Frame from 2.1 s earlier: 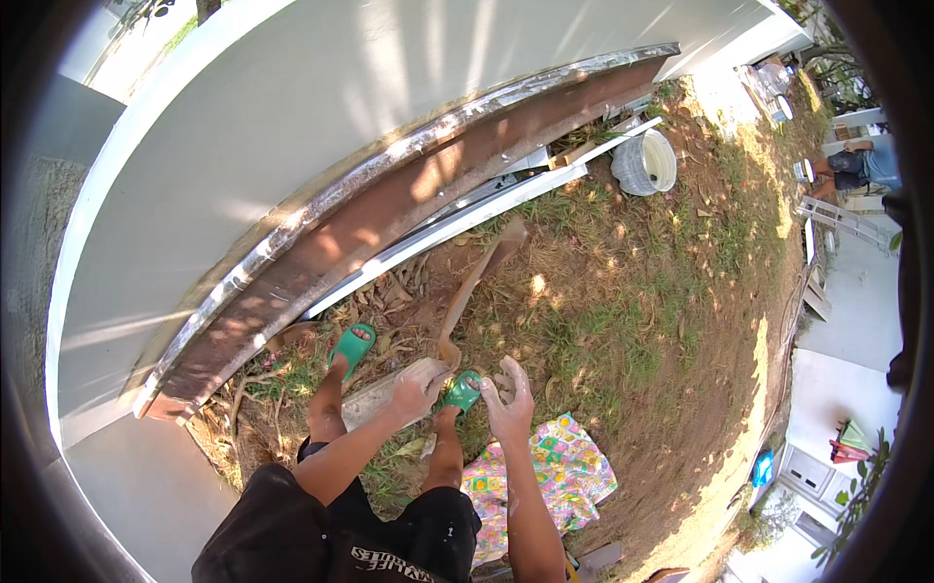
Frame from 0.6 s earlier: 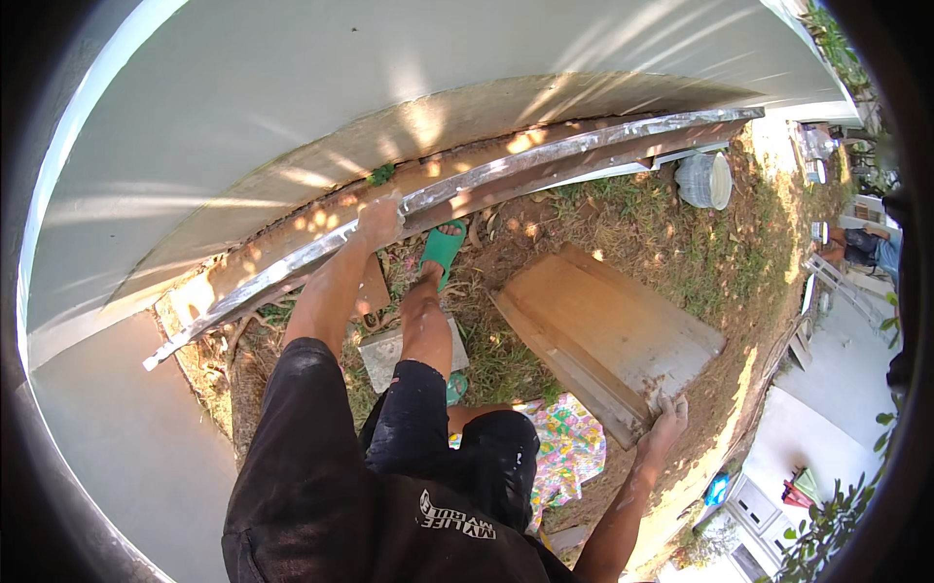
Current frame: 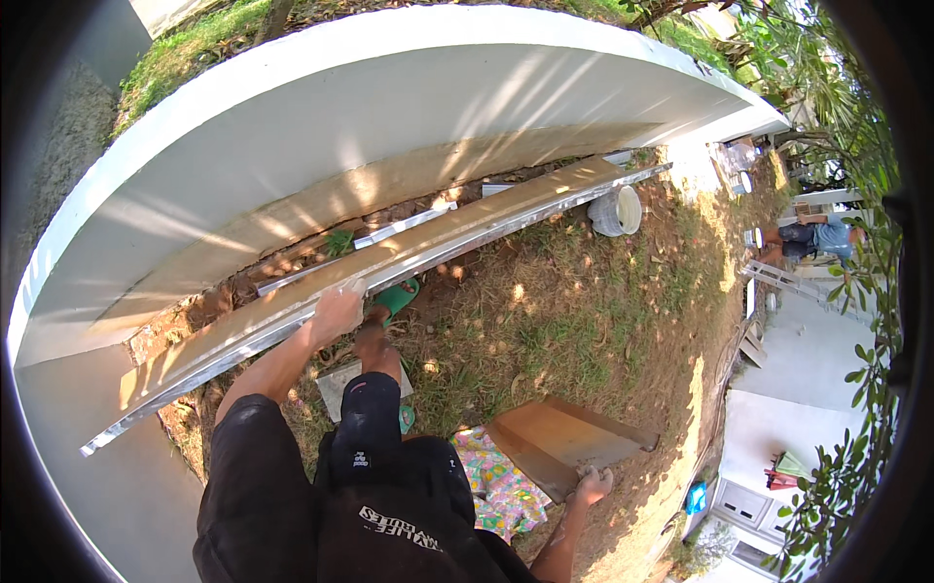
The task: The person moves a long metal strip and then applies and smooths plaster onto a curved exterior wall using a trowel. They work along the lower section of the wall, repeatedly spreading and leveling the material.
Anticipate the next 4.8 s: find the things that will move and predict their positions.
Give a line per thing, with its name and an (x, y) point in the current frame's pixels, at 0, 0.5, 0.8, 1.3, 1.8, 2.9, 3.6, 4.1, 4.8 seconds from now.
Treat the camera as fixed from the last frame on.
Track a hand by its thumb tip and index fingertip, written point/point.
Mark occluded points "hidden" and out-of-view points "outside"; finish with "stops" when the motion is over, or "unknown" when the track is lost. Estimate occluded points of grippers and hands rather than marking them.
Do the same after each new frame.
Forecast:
long metal roofing sheet: (372, 267) (413, 265) (545, 359) (753, 456) outside (575, 534) (735, 465) (765, 482) (792, 434)
short rusty metal sheet: (566, 440) (573, 396) (605, 356) (619, 387) (594, 371) (621, 336) (593, 357) (586, 383) (628, 398)
left hand: (359, 305)/(358, 292) (350, 363)/(344, 352) (406, 414)/(392, 401) (488, 554)/(474, 556) (531, 535)/(526, 530) (519, 518)/(511, 508) outside outside outside
right hand: (590, 469)/(597, 466) (619, 439)/(624, 437) (633, 393)/(640, 392) (631, 401)/(638, 397) (631, 374)/(635, 368) (656, 335)/(659, 323) (621, 355)/(640, 332) (607, 387)/(624, 366) (641, 416)/(652, 409)

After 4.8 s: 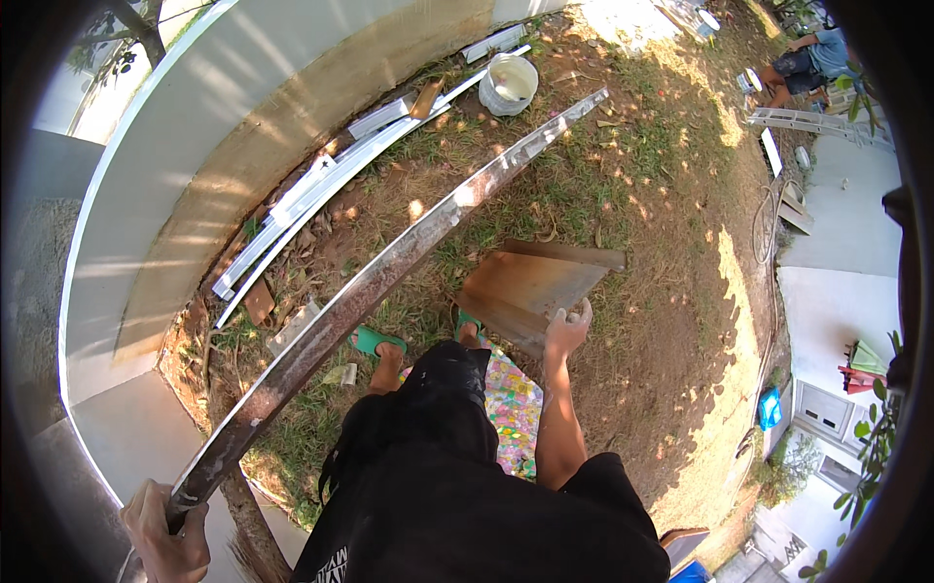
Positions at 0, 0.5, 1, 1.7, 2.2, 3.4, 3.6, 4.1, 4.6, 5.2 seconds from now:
long metal roofing sheet: (358, 299) (421, 288) (428, 286) (419, 305) (420, 324) (506, 230) (516, 225) (471, 227) (480, 243) (515, 232)
short rusty metal sheet: (533, 291) (607, 331) (594, 318) (579, 308) (580, 303) (618, 197) (624, 193) (664, 173) (705, 158) (729, 134)
left hand: (192, 514)/(170, 518) (424, 315)/(398, 285) (483, 261)/(476, 249) (458, 276)/(457, 263) (446, 299)/(441, 285) (466, 223)/(447, 211) (496, 190)/(477, 175) (613, 105)/(618, 89) (673, 100)/(681, 88) (651, 124)/(654, 112)
right hand: (561, 314)/(583, 302) (625, 351)/(645, 345) (631, 342)/(648, 333) (619, 334)/(636, 325) (623, 319)/(640, 310) (614, 241)/(617, 228) (633, 192)/(640, 178) (672, 145)/(696, 143) (717, 142)/(713, 127) (741, 116)/(740, 107)

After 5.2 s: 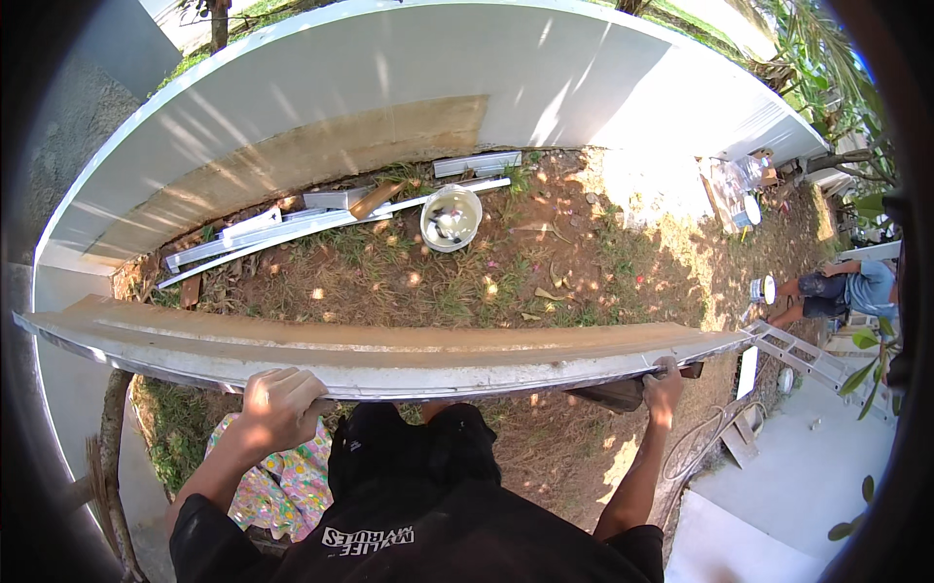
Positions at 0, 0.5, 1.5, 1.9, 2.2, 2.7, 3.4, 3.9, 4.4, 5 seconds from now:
long metal roofing sheet: (379, 361) (466, 341) (491, 313) (497, 320) (422, 361) stops
short rusty metal sheet: (616, 394) (673, 344) (649, 327) (649, 330) (649, 324) (640, 364) (609, 430) (590, 367) (522, 357) (522, 357)
left hand: (321, 405)/(314, 401) (479, 352)/(479, 341) (543, 285)/(539, 279) (527, 260)/(523, 254) (471, 333)/(460, 336) (440, 358)/(437, 363) (435, 498)/(428, 498) (436, 550)/(429, 548) (433, 581)/(436, 579) (371, 578)/(376, 575)
right hand: (650, 378)/(657, 366) (705, 322)/(707, 313) (669, 330)/(682, 323) (668, 321)/(678, 314) (663, 313)/(674, 308) (663, 385)/(674, 379) (634, 449)/(644, 440) (633, 431)/(644, 420) (495, 492)/(497, 472) (423, 508)/(440, 497)

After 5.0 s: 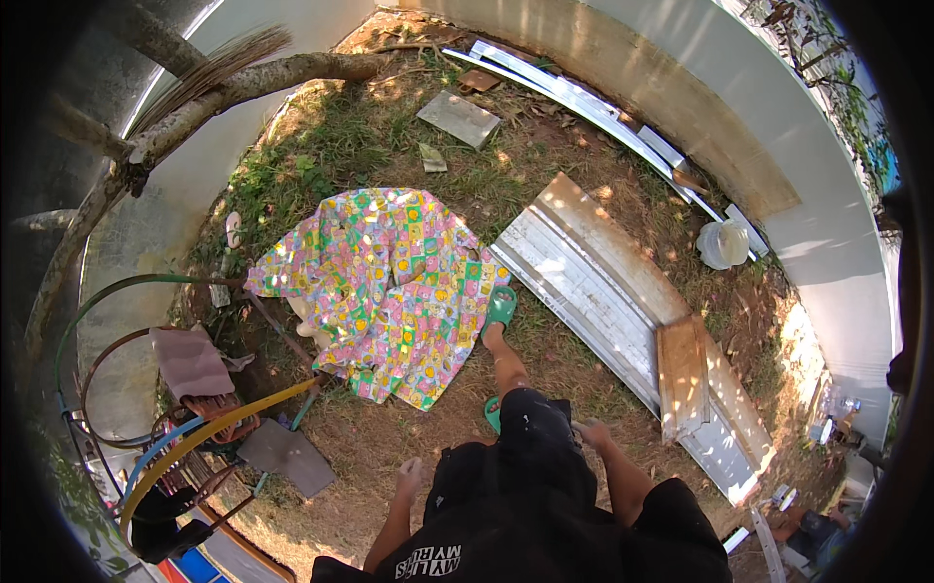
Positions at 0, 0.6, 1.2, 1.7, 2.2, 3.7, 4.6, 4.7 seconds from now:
piece of sandpaper: (433, 162) (433, 162) (433, 162) (433, 162) (433, 162) (426, 149) (436, 135) (445, 104)
left hand: (419, 460)/(418, 460) (365, 330)/(370, 337) (375, 128)/(373, 138) (377, 124)/(370, 133) (408, 39)/(400, 48) (386, 44)/(392, 40) (405, 58)/(409, 56) (415, 57)/(416, 56)
right hand: (570, 425)/(582, 427) (535, 232)/(540, 231) (537, 235)/(542, 242) (512, 195)/(514, 206) (511, 142)/(513, 153) (419, 153)/(417, 163) (449, 133)/(451, 138) (458, 98)/(461, 103)

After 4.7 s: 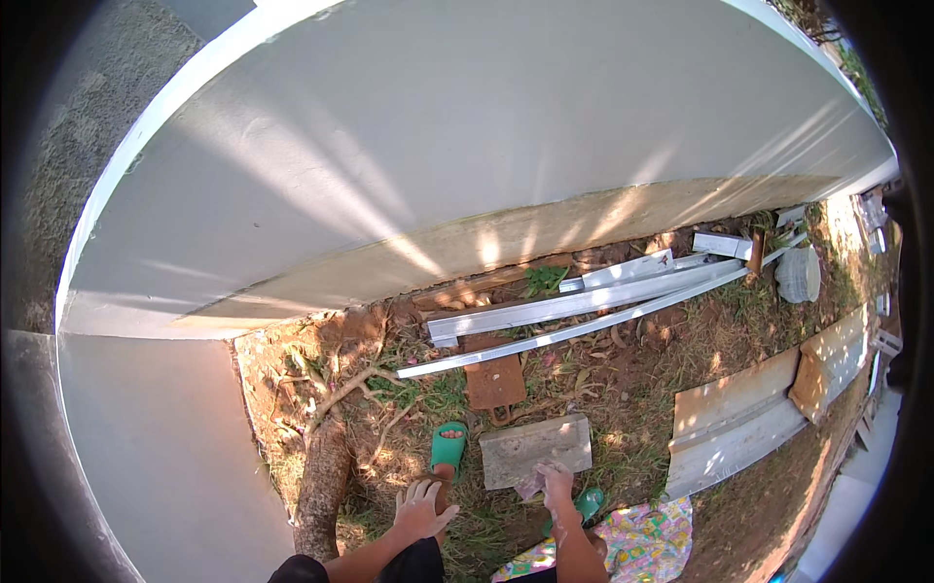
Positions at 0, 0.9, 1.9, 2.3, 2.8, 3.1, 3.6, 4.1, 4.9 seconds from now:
piece of sandpaper: (533, 484) (483, 450) (298, 394) (218, 318) (184, 291) (211, 274) (207, 269) (210, 269) (175, 297)
left hand: (457, 509)/(435, 483) (492, 440)/(499, 439) (275, 392)/(288, 386) (214, 322)/(207, 327) (187, 302)/(176, 302) (218, 284)/(197, 288) (212, 289)/(195, 289) (215, 288)/(199, 290) (180, 307)/(175, 302)
right hand: (539, 466)/(542, 460) (542, 419)/(547, 414) (168, 171)/(144, 134) unknown

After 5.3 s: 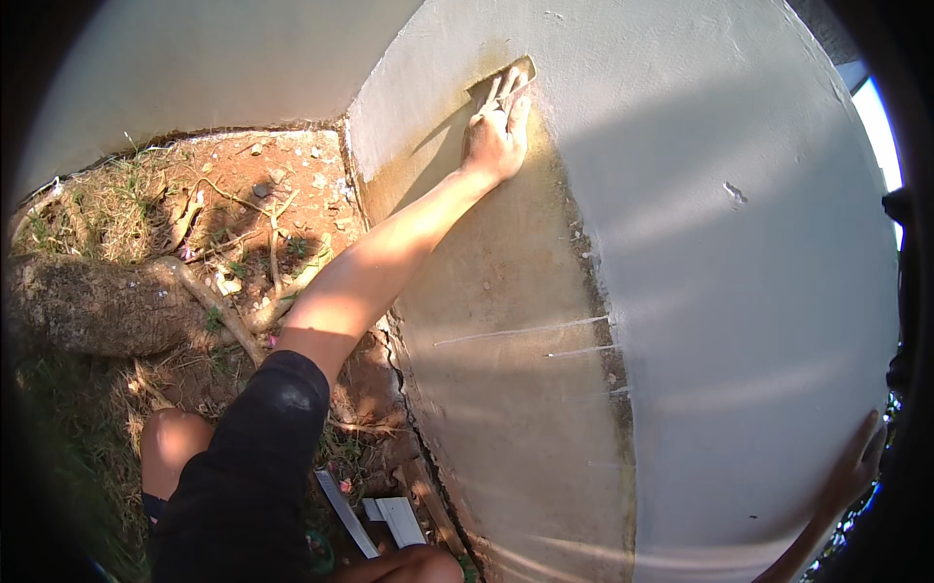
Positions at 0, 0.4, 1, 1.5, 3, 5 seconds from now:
piece of sandpaper: (506, 79) (509, 171) (502, 124) (496, 184) (511, 213) (418, 128)
left hand: (522, 116)/(519, 91) (532, 199)/(533, 164) (518, 160)/(516, 139) (513, 215)/(511, 184) (538, 246)/(540, 206) (447, 121)/(439, 106)

